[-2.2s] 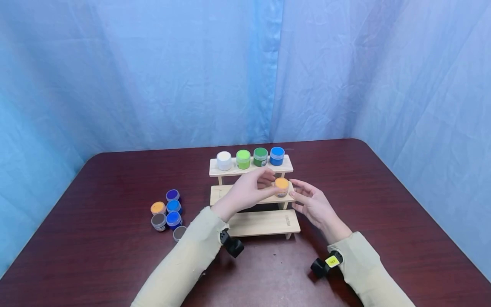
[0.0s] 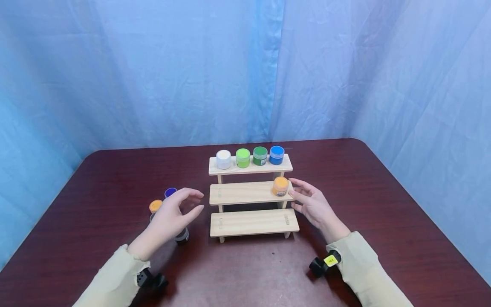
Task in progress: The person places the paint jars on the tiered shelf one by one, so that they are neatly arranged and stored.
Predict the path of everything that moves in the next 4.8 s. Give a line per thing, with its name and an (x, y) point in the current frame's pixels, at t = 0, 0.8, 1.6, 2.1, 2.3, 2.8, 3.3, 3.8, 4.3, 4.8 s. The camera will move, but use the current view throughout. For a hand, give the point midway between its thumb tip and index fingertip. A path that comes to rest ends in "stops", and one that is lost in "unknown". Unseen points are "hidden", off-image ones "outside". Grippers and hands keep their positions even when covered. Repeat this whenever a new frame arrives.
left hand: (208, 201) (192, 215) (190, 221) (191, 225) (191, 226) (188, 233) (187, 233) (187, 234) (189, 233) (191, 230)

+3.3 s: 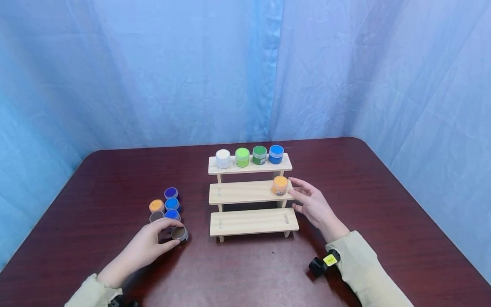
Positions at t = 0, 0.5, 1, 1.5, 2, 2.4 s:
brown paint jar: (180, 235) (179, 235) (180, 235) (183, 231) (185, 224) (191, 216)
left hand: (187, 233) (187, 233) (188, 232) (191, 229) (192, 221) (198, 214)

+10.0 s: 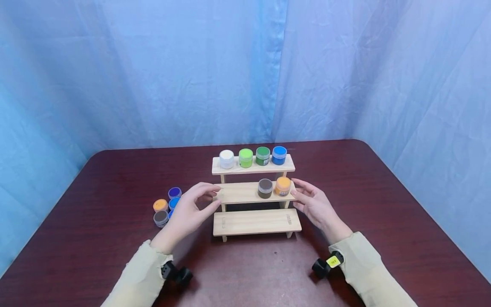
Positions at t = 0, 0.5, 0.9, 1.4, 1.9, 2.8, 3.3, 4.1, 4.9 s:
left hand: (226, 194) (204, 197) (185, 201) (172, 207) (169, 212) (169, 215) (171, 215) (170, 218) (170, 220)

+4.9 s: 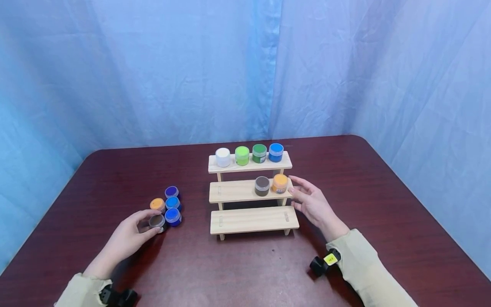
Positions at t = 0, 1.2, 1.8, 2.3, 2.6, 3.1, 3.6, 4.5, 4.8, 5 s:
brown paint jar: (157, 223) (153, 216) (155, 207) (165, 198) (171, 193) (185, 184) (199, 180) (224, 187) (231, 185) (234, 185)
left hand: (166, 219) (162, 211) (164, 205) (174, 194) (179, 191) (194, 182) (207, 178) (231, 184) (238, 183) (241, 183)

